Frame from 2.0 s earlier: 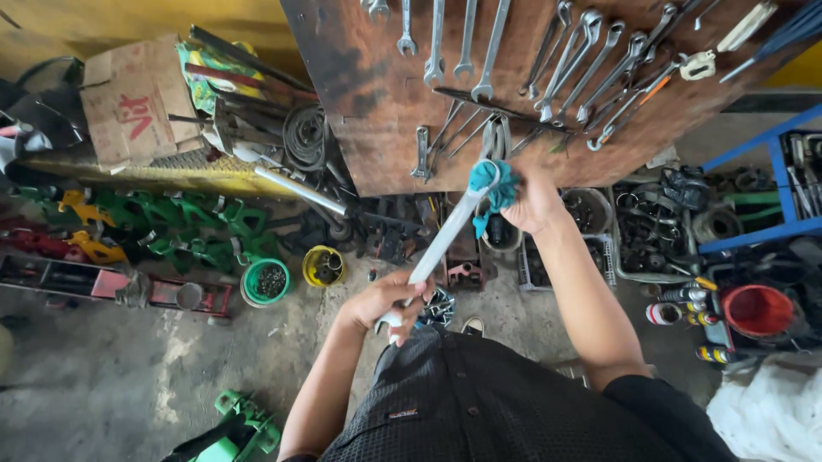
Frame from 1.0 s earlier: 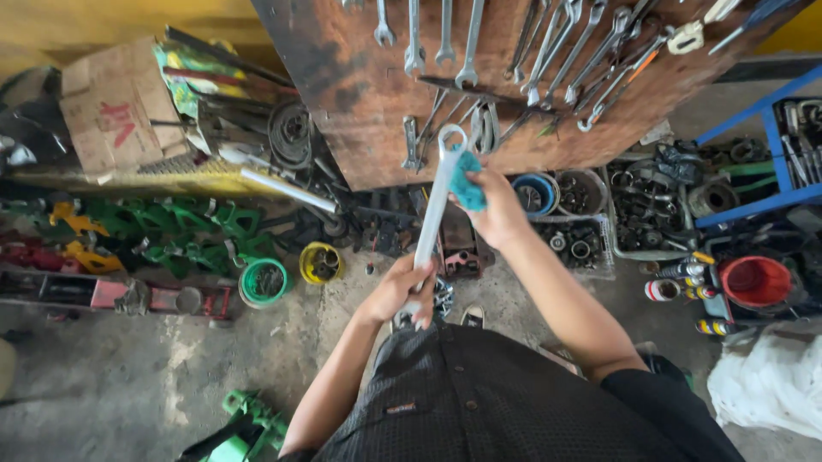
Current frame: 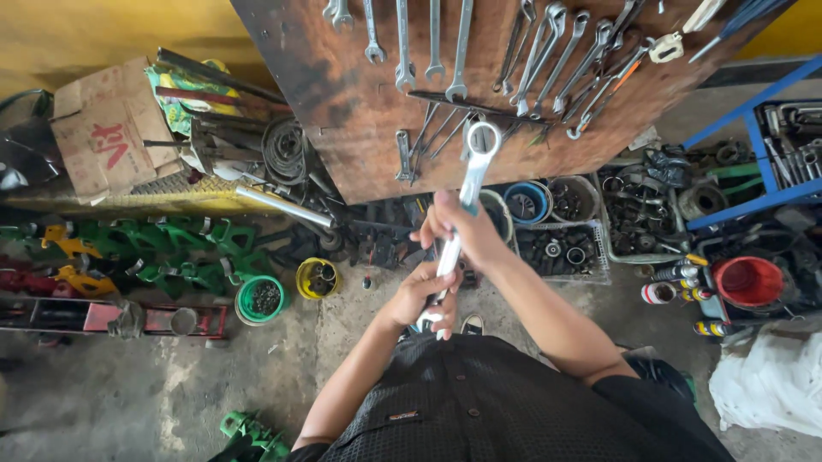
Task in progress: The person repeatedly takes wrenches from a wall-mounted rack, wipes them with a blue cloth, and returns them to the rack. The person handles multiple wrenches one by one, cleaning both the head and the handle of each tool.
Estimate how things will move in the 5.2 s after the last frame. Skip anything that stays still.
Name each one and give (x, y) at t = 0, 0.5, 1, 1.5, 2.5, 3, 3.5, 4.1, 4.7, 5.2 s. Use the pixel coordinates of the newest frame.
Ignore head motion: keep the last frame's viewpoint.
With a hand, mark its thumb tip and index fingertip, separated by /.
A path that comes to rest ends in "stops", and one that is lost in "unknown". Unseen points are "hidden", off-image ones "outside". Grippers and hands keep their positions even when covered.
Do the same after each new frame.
large silver combination wrench: (456, 234) (469, 217) (406, 207) (403, 219) (438, 238) (440, 235) (440, 234) (442, 239) (456, 230) (460, 242)
blue cloth: (469, 210) (475, 206) (435, 253) (460, 268) (496, 212) (489, 190) (471, 185) (505, 174) (467, 193) (464, 190)
left hand: (450, 271)/(452, 289) (403, 185)/(428, 176) (388, 142)/(398, 148) (349, 157)/(351, 164) (430, 252)/(415, 255) (432, 252)/(424, 281) (426, 257)/(419, 295) (429, 258)/(419, 292) (454, 245)/(458, 274) (449, 256)/(444, 298)
right hand: (443, 193)/(451, 224) (445, 197)/(466, 225) (405, 260)/(424, 282) (430, 281)/(462, 289) (510, 184)/(484, 198) (492, 184)/(492, 166) (476, 197)/(481, 184) (518, 176)/(514, 165) (480, 178)/(492, 167) (472, 187)/(440, 165)

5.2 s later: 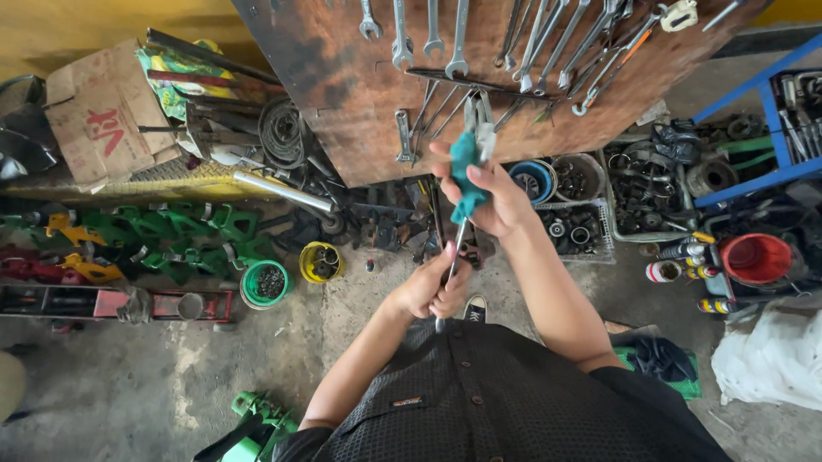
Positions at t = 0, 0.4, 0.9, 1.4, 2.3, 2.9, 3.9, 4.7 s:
large silver combination wrench: (461, 228) (463, 227) (443, 213) (448, 228) (471, 219) (455, 218) (375, 230) (375, 233)
blue cloth: (465, 175) (467, 182) (491, 145) (471, 154) (487, 178) (462, 189) (444, 261) (402, 241)
left hand: (449, 243)/(445, 285) (452, 239)/(449, 282) (431, 229)/(433, 271) (438, 234)/(439, 276) (460, 233)/(461, 267) (451, 234)/(456, 265) (297, 171)/(319, 179) (302, 201)/(328, 208)
right hand: (473, 172)/(439, 148) (451, 177)/(449, 189) (501, 140)/(499, 114) (453, 165)/(453, 152) (500, 180)/(500, 160) (472, 178)/(458, 172) (428, 256)/(434, 271) (413, 250)/(400, 225)

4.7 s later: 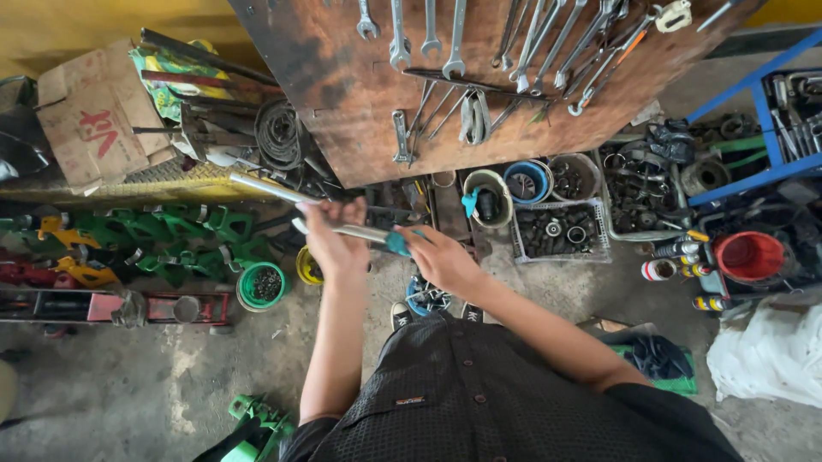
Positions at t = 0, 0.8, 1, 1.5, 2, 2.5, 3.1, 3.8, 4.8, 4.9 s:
large silver combination wrench: (372, 235) (428, 201) (472, 186) (446, 217) (440, 214) (438, 211) (433, 211) (443, 224) (471, 251) (466, 242)
blue cloth: (399, 243) (475, 182) (513, 158) (466, 180) (495, 156) (503, 154) (487, 163) (565, 116) (505, 173) (482, 187)
left hand: (299, 203)/(325, 210) (340, 224)/(367, 213) (374, 217)/(414, 207) (438, 243)/(434, 272) (436, 235)/(432, 255) (430, 236)/(420, 257) (420, 235)/(416, 245) (431, 254)/(424, 283) (453, 271)/(442, 304) (453, 262)/(445, 296)
right hand: (410, 251)/(397, 226) (478, 168)/(467, 166) (525, 144)/(506, 142) (459, 178)/(458, 184) (490, 154)/(495, 128) (498, 165)/(480, 148) (488, 166)/(486, 156) (564, 128)/(575, 102) (498, 155)/(494, 180) (485, 167)/(471, 188)

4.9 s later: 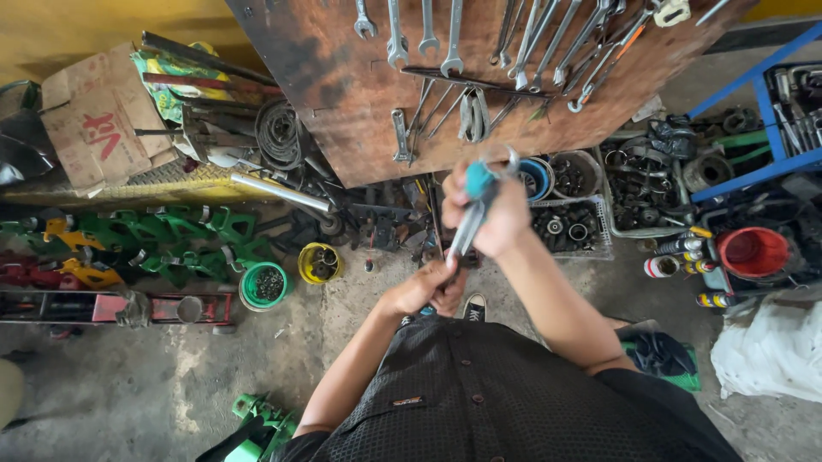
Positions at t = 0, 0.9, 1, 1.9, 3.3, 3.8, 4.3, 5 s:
large silver combination wrench: (464, 236) (437, 187) (442, 191) (448, 193) (378, 206) (385, 202) (382, 203) (405, 214)
blue cloth: (479, 180) (421, 188) (426, 178) (435, 165) (424, 261) (420, 187) (410, 205) (396, 230)
left hand: (450, 256)/(443, 291) (435, 233)/(427, 215) (441, 234)/(430, 221) (449, 238)/(429, 250) (328, 158)/(362, 166) (333, 149)/(359, 147) (331, 147)/(356, 157) (387, 140)/(416, 147)
right hand: (481, 160)/(468, 181) (423, 194)/(424, 179) (436, 178)/(429, 169) (445, 160)/(431, 163) (402, 275)/(421, 268) (416, 171)/(417, 162) (405, 261)/(373, 228) (429, 243)/(401, 240)

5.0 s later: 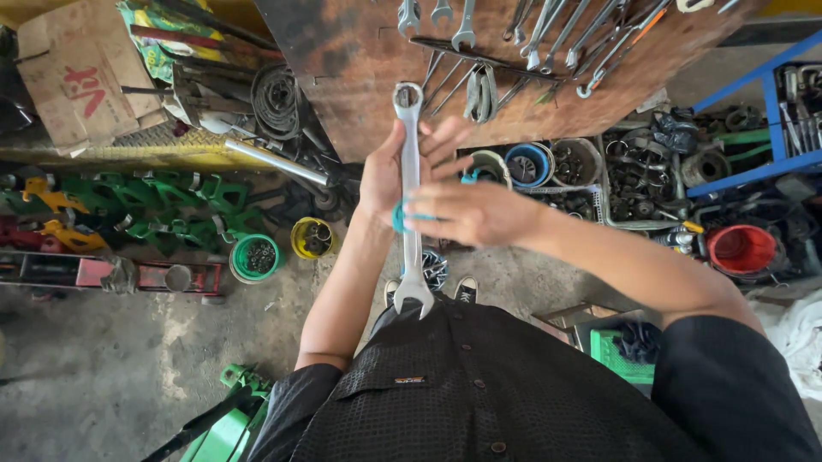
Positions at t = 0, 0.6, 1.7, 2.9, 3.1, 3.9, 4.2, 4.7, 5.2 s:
large silver combination wrench: (411, 199) (387, 193) (397, 188) (402, 186) (406, 192) (414, 174) (470, 173) (437, 133) (440, 155)
blue cloth: (403, 216) (391, 215) (383, 151) (402, 265) (402, 189) (480, 121) (504, 100) (432, 168) (430, 92)
left hand: (397, 120)/(427, 129) (360, 121)/(402, 101) (373, 122)/(415, 99) (384, 111)/(418, 96) (394, 115)/(429, 100) (373, 152)/(388, 148) (429, 217)/(444, 185) (435, 199)/(441, 205) (446, 223)/(444, 225)
right hand: (436, 230)/(408, 226) (420, 229)/(400, 220) (405, 183)/(400, 169) (427, 266)/(406, 263) (429, 196)/(406, 193) (468, 199)/(460, 181) (496, 134)/(497, 111) (447, 183)/(423, 170) (462, 114)/(439, 106)

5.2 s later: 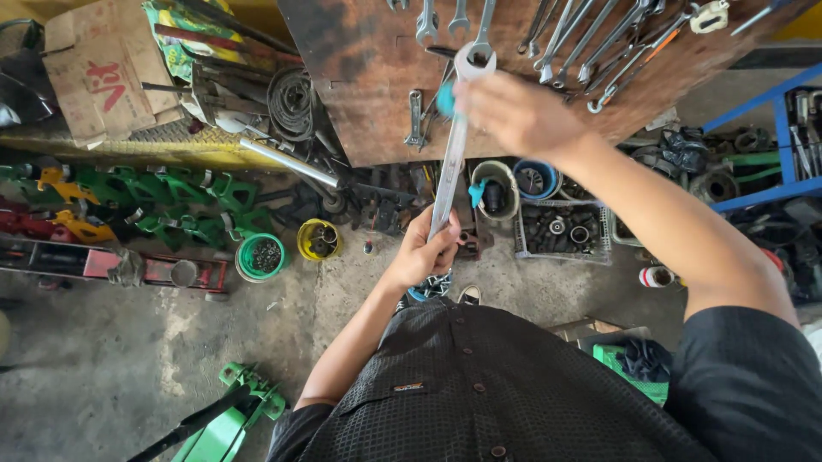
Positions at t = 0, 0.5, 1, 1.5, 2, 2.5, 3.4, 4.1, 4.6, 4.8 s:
large silver combination wrench: (452, 160) (446, 155) (454, 159) (449, 156) (447, 164) (444, 164) (424, 264) (468, 229) (476, 219) (478, 200)
blue cloth: (446, 99) (420, 210) (460, 71) (422, 214) (452, 88) (420, 193) (422, 242) (503, 186) (532, 162) (525, 151)
left hand: (455, 228)/(452, 230) (453, 236)/(448, 236) (463, 248)/(450, 237) (459, 244)/(451, 239) (462, 246)/(449, 232) (456, 248)/(443, 234) (428, 248)/(441, 262) (454, 263)/(447, 281) (470, 246)/(464, 262) (476, 216)/(471, 240)
right hand: (476, 122)/(454, 112) (454, 227)/(432, 218) (484, 86)/(467, 74) (454, 230)/(431, 219) (470, 107)/(462, 99) (450, 211)/(431, 202) (440, 257)/(425, 240) (496, 185)/(507, 167) (518, 159)/(531, 145) (513, 149)/(525, 136)

